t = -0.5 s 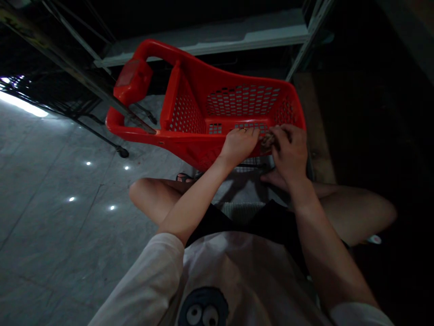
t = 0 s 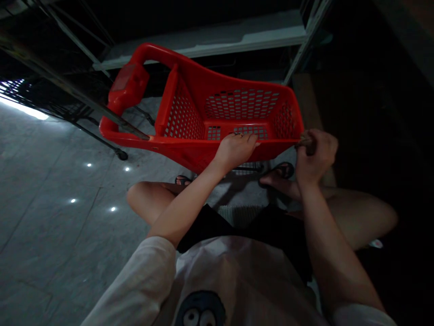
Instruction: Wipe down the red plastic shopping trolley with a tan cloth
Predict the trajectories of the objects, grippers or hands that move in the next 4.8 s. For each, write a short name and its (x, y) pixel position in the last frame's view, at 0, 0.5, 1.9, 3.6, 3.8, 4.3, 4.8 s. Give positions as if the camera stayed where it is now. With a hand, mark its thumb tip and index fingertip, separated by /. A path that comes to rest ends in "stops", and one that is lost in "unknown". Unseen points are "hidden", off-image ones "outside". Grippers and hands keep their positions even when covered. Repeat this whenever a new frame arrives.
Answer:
red plastic shopping trolley: (205, 114) (206, 119) (214, 124) (206, 123) (210, 123) (205, 115) (204, 116)
tan cloth: (307, 141) (291, 149) hidden (298, 148) (299, 144) (265, 129) (248, 126)
left hand: (259, 144)/(251, 144) (250, 149)/(244, 149) (244, 158)/(233, 159) (282, 159)/(275, 155) (245, 150)/(242, 146) (223, 132)/(221, 131) (239, 122)/(237, 125)
right hand: (306, 149)/(308, 133) (289, 151)/(285, 141) unknown

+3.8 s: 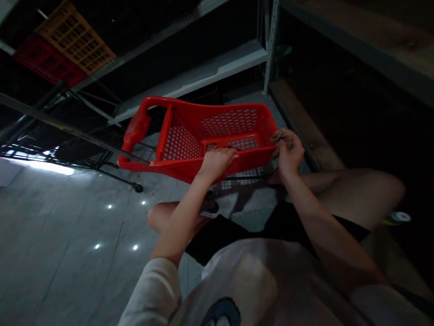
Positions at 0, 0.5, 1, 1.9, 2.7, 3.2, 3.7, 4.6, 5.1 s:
tan cloth: (282, 139) (249, 134) (236, 136) (233, 140) (235, 147) (257, 129) (252, 134) (234, 148) (229, 159)
left hand: (236, 156)/(234, 153) (214, 146)/(213, 145) (225, 135)/(226, 137) (221, 136)/(220, 137) (223, 137)/(223, 137) (227, 138)/(227, 138) (215, 148)/(222, 139) (199, 156)/(205, 144) (199, 156)/(205, 144)
right hand: (280, 141)/(285, 131) (250, 142)/(254, 125) (233, 146)/(235, 132) (233, 144)/(235, 131) (223, 158)/(220, 149) (255, 133)/(260, 119) (250, 135)/(251, 124) (233, 151)/(234, 145) (229, 162)/(230, 156)

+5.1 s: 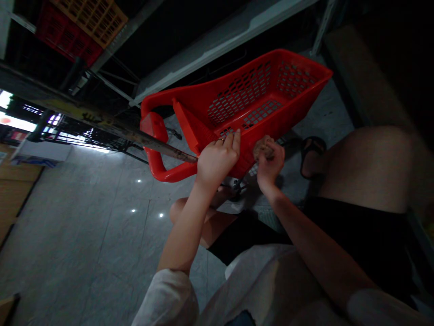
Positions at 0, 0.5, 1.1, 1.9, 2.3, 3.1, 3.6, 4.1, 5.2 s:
tan cloth: (263, 148) (246, 171) (254, 161) (289, 128) (321, 97) (328, 86) (304, 118) hidden (285, 133)
left hand: (230, 146)/(237, 130) (229, 147)/(237, 130) (259, 129)/(275, 112) (249, 129)/(258, 114) (254, 126)/(260, 113) (251, 130)/(262, 113) (254, 129)/(261, 114) stops
right hand: (263, 152)/(265, 144) (241, 177)/(240, 174) (251, 164)/(251, 159) (288, 135)/(289, 126) (322, 104)/(327, 91) (319, 90)/(328, 80) (304, 111)/(308, 107) unknown

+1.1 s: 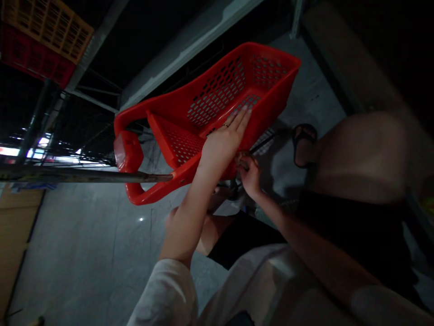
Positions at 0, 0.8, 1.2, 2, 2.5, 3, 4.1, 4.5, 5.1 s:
red plastic shopping trolley: (207, 125) (208, 126) (207, 125) (204, 128) (203, 129) (202, 129) (201, 129) (199, 126) (195, 135)
tan cloth: (242, 161) (273, 122) (300, 87) (305, 74) (287, 109) hidden (270, 128) (259, 141) (251, 155)
left hand: (236, 132)/(251, 112) (228, 133)/(236, 114) (230, 130)/(237, 114) (230, 134)/(239, 113) (232, 132)/(238, 114) (234, 130)/(237, 114) (233, 130)/(237, 113) (235, 129)/(238, 112) (250, 157)/(260, 139)
right hand: (239, 164)/(239, 160) (273, 129)/(272, 120) (302, 94)/(305, 80) (297, 79)/(303, 68) (286, 102)/(290, 97) unknown

